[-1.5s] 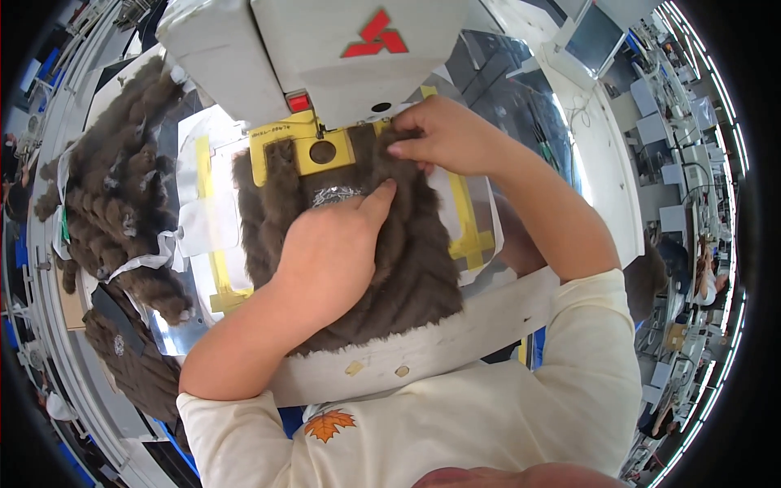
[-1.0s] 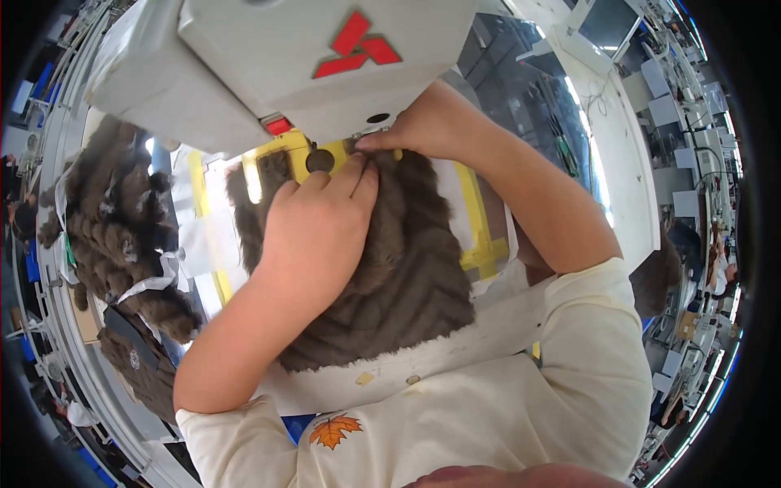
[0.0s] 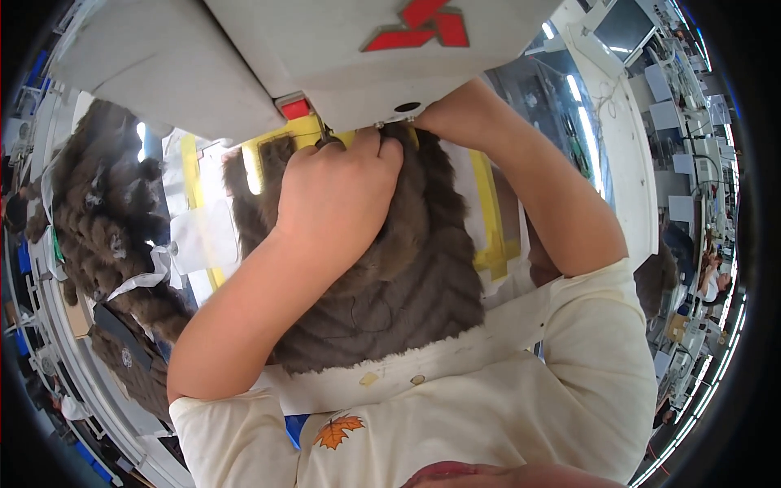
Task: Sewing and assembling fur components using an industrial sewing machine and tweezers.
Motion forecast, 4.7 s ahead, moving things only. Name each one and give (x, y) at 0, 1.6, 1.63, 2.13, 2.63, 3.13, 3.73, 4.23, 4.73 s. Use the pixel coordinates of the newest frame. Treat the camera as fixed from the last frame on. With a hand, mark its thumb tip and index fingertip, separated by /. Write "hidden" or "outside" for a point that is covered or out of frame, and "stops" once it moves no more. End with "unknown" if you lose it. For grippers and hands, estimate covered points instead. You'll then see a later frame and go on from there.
brown fur panel with fur handle: (376, 262) (380, 263) (379, 263) (382, 257) (388, 255) (387, 255) (382, 245) (374, 243) (375, 245)
left hand: (361, 173)/(372, 165) (351, 167)/(363, 152) (352, 167)/(363, 153) (351, 167)/(361, 156) (356, 209)/(386, 166) (371, 219)/(385, 191) (365, 198)/(380, 171) (349, 194)/(359, 170) (343, 187)/(352, 163)
right hand: (393, 108)/(385, 84) (418, 159)/(421, 156) (418, 159)/(421, 156) (419, 146)/(415, 147) (432, 134)/(392, 133) (441, 122)/(402, 122) (435, 92)/(415, 84) (419, 95)/(391, 81) (431, 152)/(382, 145)

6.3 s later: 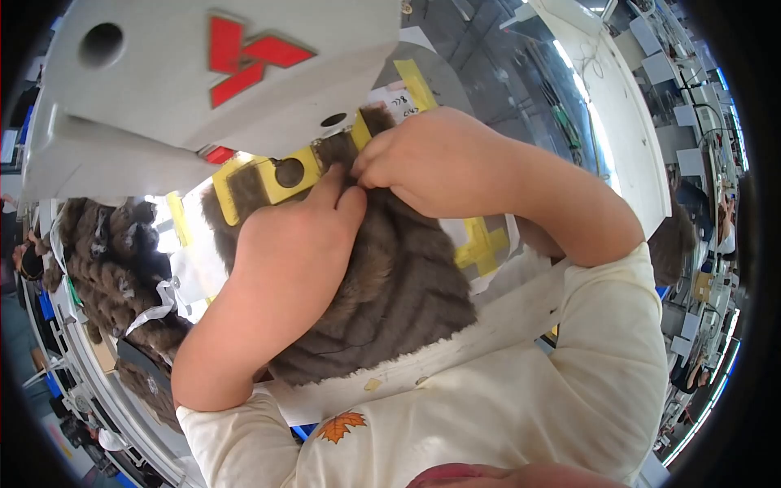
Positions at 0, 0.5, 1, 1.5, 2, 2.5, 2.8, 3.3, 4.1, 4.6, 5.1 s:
brown fur panel with fur handle: (372, 268) (352, 275) (413, 243) (440, 235) (478, 274) (487, 326) (484, 335) (510, 354) (694, 276) (644, 274) (640, 253)
left hand: (330, 229)/(341, 199) (339, 216)/(345, 193) (412, 278)/(398, 247) (436, 277)/(433, 253) (461, 346)/(454, 304) (412, 306)/(391, 243) (401, 300)/(404, 274) (385, 397)/(395, 378) (362, 227)/(356, 190) (362, 230)/(360, 195) (361, 236)/(356, 200)

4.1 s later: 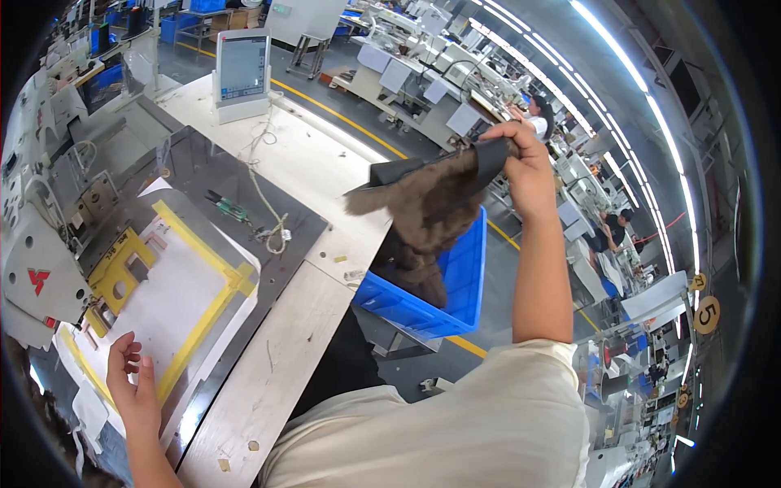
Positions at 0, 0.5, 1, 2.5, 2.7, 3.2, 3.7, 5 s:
brown fur panel with fur handle: (430, 199) (432, 240) (428, 228) hidden hidden hidden hidden hidden
white fabric strip: (83, 421) (83, 421) (83, 421) (103, 464) hidden hidden hidden hidden
right hand: (498, 160)/(489, 139) (449, 195)/(441, 186) (415, 265)/(409, 253) (265, 229)/(259, 218) stops

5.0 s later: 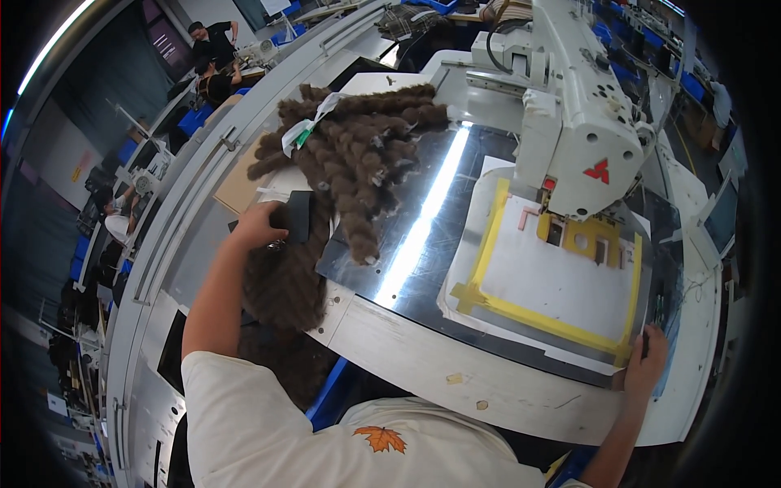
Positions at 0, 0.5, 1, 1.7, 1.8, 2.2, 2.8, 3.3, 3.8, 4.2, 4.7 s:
brown fur panel with black straps: (287, 266) (299, 263) (296, 258) (589, 315) (582, 338) (585, 343) (542, 375) (525, 363) (522, 360) (531, 341) (538, 346)
left hand: (284, 229)/(276, 202) (285, 226)/(275, 214) (260, 222)/(251, 214) (501, 271)/(539, 271) (538, 296)/(581, 293) (522, 322)/(533, 269) (512, 339)/(542, 315) (545, 266)/(547, 262) (516, 210)/(505, 216) (511, 191)/(503, 184) (517, 266)/(504, 243)
right hand: (644, 343)/(649, 331) (644, 343)/(649, 333) (642, 341)/(647, 331) (639, 328)/(675, 272) (644, 347)/(672, 299) (642, 399)/(669, 373) (614, 374)/(622, 352) (594, 303)/(588, 291) (619, 264)/(627, 283) (617, 239)/(620, 254) (608, 317)/(617, 302)

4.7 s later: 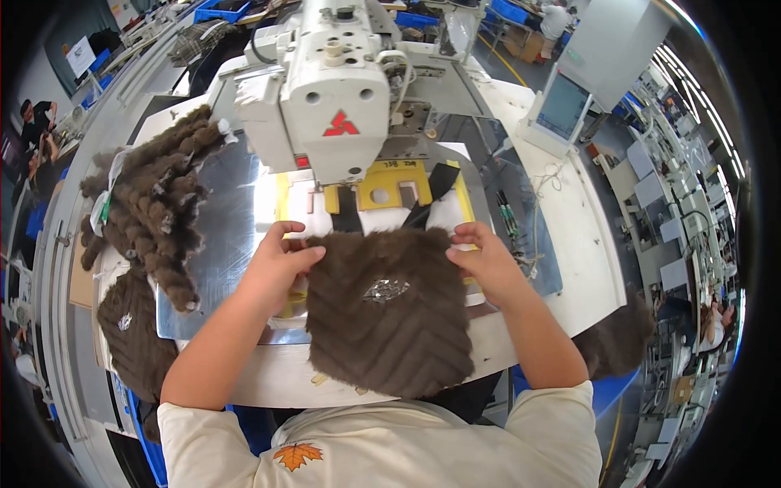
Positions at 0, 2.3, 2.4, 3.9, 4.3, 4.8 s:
left hand: (319, 249)/(303, 232) (334, 277)/(336, 235) (334, 278)/(334, 236) (317, 275)/(315, 248) (316, 272)/(320, 237) (320, 274)/(322, 235)
right hand: (448, 251)/(455, 231) (404, 264)/(416, 219) (394, 269)/(400, 223) (441, 270)/(443, 254) (440, 265)/(426, 219) (430, 244)/(424, 200)

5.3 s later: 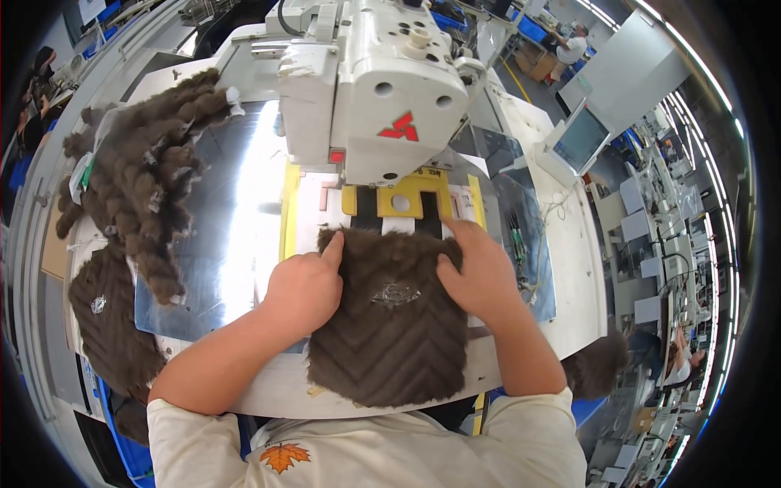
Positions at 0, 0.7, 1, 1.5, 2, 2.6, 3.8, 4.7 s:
brown fur panel with black straps: (388, 315) (393, 304) (396, 282) (396, 277) (399, 279) (402, 280) (397, 276) (395, 276)
left hand: (329, 277)/(334, 235) (323, 261)/(326, 227) (327, 234)/(326, 206) (318, 226)/(317, 214) (320, 246)/(324, 238) (309, 232)/(312, 224) (318, 231)/(319, 222) (316, 234)/(316, 227)
right hand: (443, 261)/(453, 208) (454, 264)/(455, 245) (456, 238)/(456, 221) (457, 231)/(456, 204) (460, 238)/(456, 213) (451, 236)/(451, 210) (455, 238)/(454, 209) (458, 239)/(453, 204)

